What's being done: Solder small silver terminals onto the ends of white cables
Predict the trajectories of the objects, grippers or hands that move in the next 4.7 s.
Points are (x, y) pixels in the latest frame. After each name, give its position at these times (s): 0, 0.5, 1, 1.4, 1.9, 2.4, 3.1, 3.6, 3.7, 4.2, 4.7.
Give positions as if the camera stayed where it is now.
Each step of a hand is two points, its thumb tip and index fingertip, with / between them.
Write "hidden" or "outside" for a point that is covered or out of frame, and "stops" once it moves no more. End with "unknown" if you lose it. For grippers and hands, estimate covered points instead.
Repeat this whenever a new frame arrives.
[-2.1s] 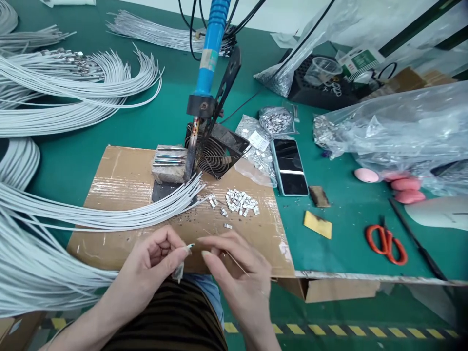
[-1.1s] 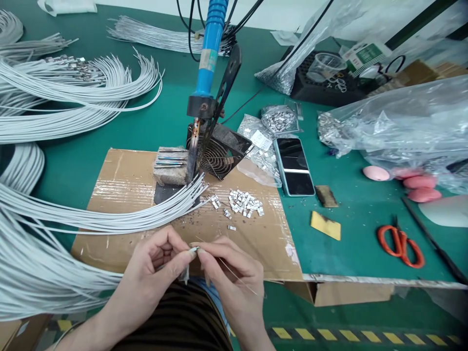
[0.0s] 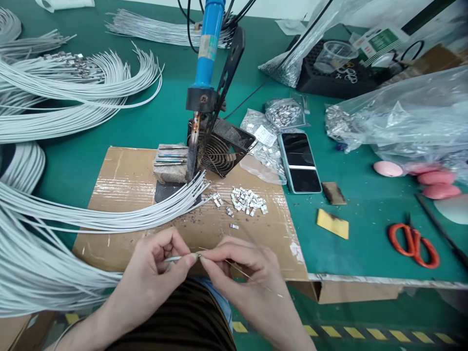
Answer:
white cable: (172, 259) (172, 261) (171, 256) (176, 257) (169, 244) (172, 239) (177, 241) (176, 240) (173, 237) (178, 237) (179, 234)
thin solder wire: (245, 274) (227, 277) (243, 262) (239, 268) (261, 246) (247, 243) (233, 252) (234, 260) (242, 249) (247, 245) (246, 243)
small silver terminal: (234, 226) (234, 226) (234, 226) (234, 226) (233, 225) (210, 233) (200, 236) (201, 235) (211, 232) (204, 232) (203, 231)
left hand: (197, 250)/(185, 265) (193, 241)/(187, 260) (191, 243)/(189, 251) (195, 246)/(191, 253) (193, 236)/(189, 240) (196, 234)/(189, 235) (194, 232)/(192, 234) (197, 228)/(190, 235) (195, 228)/(188, 232) (200, 235)/(197, 237) (202, 233)/(199, 235)
right hand: (201, 255)/(195, 271) (199, 252)/(194, 259) (211, 240)/(204, 255) (216, 236)/(219, 256) (236, 225)/(235, 229) (211, 230)/(208, 231) (204, 229)/(194, 233) (202, 235)/(197, 232) (210, 230)/(207, 228) (207, 224)/(204, 222) (205, 226)/(203, 222)

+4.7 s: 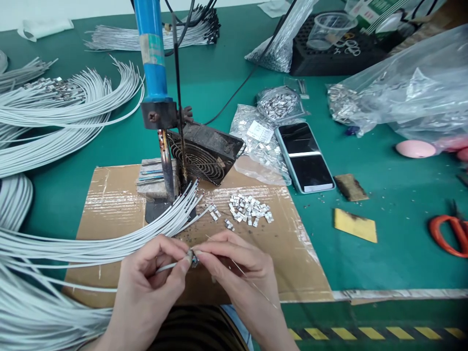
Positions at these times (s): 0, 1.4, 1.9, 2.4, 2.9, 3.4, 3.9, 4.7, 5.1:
white cable: (165, 267) (152, 223) (150, 219) (149, 219) stops
thin solder wire: (244, 274) (212, 243) (212, 238) (212, 238) (210, 239) stops
small silver terminal: (194, 259) (177, 210) stops
left hand: (194, 261)/(188, 267) (173, 210)/(168, 216) (171, 207)/(167, 214) (170, 207)/(166, 213) (170, 207)/(166, 212) (171, 208)/(166, 213) stops
right hand: (196, 252)/(191, 250) (194, 220)/(194, 231) (192, 216)/(195, 230) (191, 216)/(194, 231) (191, 215)/(192, 230) (190, 217)/(191, 231) (189, 213)/(190, 229) stops

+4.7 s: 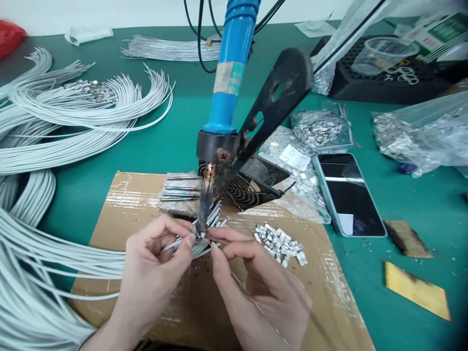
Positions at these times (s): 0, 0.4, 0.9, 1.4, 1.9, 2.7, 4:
white cable: (170, 247) (169, 247) (169, 249) (169, 250) (169, 251) (170, 252) outside
thin solder wire: (244, 291) (244, 291) (244, 291) (243, 292) (242, 293) (242, 294) (320, 339)
small silver terminal: (202, 236) (201, 236) (202, 236) (202, 236) (202, 237) (201, 236) (236, 346)
left hand: (195, 235)/(193, 242) (197, 238)/(194, 242) (192, 235)/(192, 243) (194, 236)/(194, 244) (195, 240)/(194, 244) (198, 242)/(195, 246) (135, 304)/(142, 303)
right hand: (215, 246)/(218, 265) (214, 247)/(217, 264) (214, 246)/(215, 263) (214, 246)/(213, 261) (214, 246)/(207, 257) (213, 246)/(210, 256) (271, 276)/(270, 272)

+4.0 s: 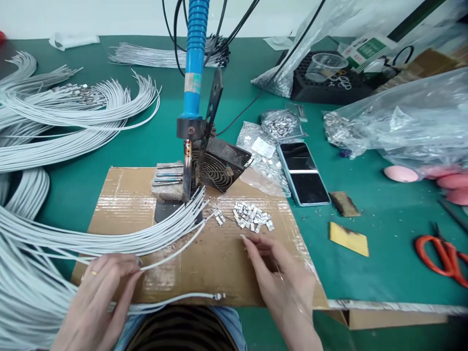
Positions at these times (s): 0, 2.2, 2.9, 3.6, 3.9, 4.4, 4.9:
white cable: (172, 256) (177, 283) (172, 282) (167, 280) (166, 278) (169, 279) (165, 273)
thin solder wire: (282, 278) (254, 296) (238, 303) (251, 275) (241, 286) (237, 298) hidden
small silver terminal: hidden hidden hidden (211, 264) (198, 265) (200, 262) (207, 261)
left hand: (136, 274)/(141, 272) (193, 279)/(198, 290) (201, 261)/(191, 278) (199, 260)/(184, 272) (200, 256)/(184, 270) (203, 255)/(186, 269) (201, 249)/(181, 262)
right hand: (247, 240)/(247, 238) (209, 275)/(198, 281) (202, 271)/(193, 276) (211, 256)/(208, 260) (200, 266)/(193, 266) (207, 267)/(199, 267) (217, 264)/(208, 263)

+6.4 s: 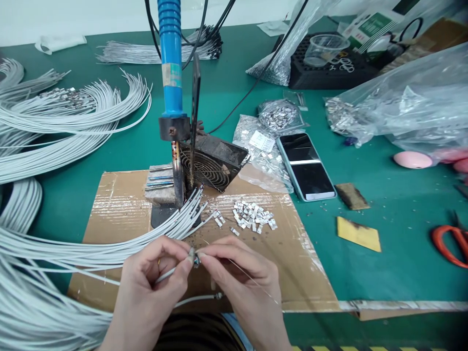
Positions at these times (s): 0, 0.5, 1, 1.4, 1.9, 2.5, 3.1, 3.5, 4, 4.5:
white cable: (167, 274) (167, 271) (162, 251) (160, 238) (158, 229) stops
thin solder wire: (245, 274) (245, 274) (211, 249) (220, 253) (222, 245) stops
small silver terminal: (197, 259) (197, 258) (193, 234) (189, 222) (187, 215) stops
left hand: (199, 262)/(189, 269) (199, 259)/(190, 269) (186, 235)/(180, 243) (180, 221)/(179, 229) (180, 214)/(176, 219) (178, 213)/(174, 217) stops
right hand: (199, 255)/(194, 256) (201, 253)/(195, 255) (223, 241)/(223, 267) (203, 230)/(202, 243) (202, 221)/(202, 235) (200, 219)/(201, 235) (199, 219)/(201, 235) stops

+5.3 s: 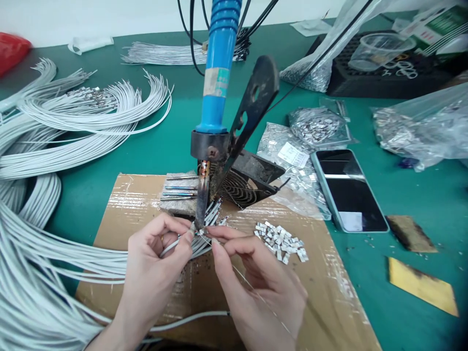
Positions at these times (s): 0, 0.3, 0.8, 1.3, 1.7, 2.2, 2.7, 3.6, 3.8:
white cable: (169, 249) (168, 249) (169, 249) (169, 251) (168, 250) (173, 276) (188, 339) stops
white cable: hidden hidden hidden hidden hidden hidden hidden (204, 293) (201, 273)
thin solder wire: (249, 285) (248, 285) (249, 286) (249, 283) (248, 286) (328, 273) (313, 324) (329, 327) (329, 326)
small silver terminal: (201, 233) (202, 233) (202, 232) (202, 234) (201, 234) (208, 257) (217, 299) stops
left hand: (196, 233)/(192, 240) (196, 234)/(194, 239) (195, 234)/(194, 241) (191, 233)/(192, 241) (190, 233)/(191, 240) (197, 260)/(195, 271) (153, 303)/(152, 279) (178, 299)/(199, 301) (183, 286)/(197, 277)
right hand: (216, 241)/(218, 262) (216, 242)/(218, 261) (216, 243)/(217, 262) (215, 241)/(215, 260) (213, 242)/(214, 259) (364, 260)/(299, 251) (253, 254)/(254, 254) (266, 269)/(265, 266) (268, 274)/(267, 269)

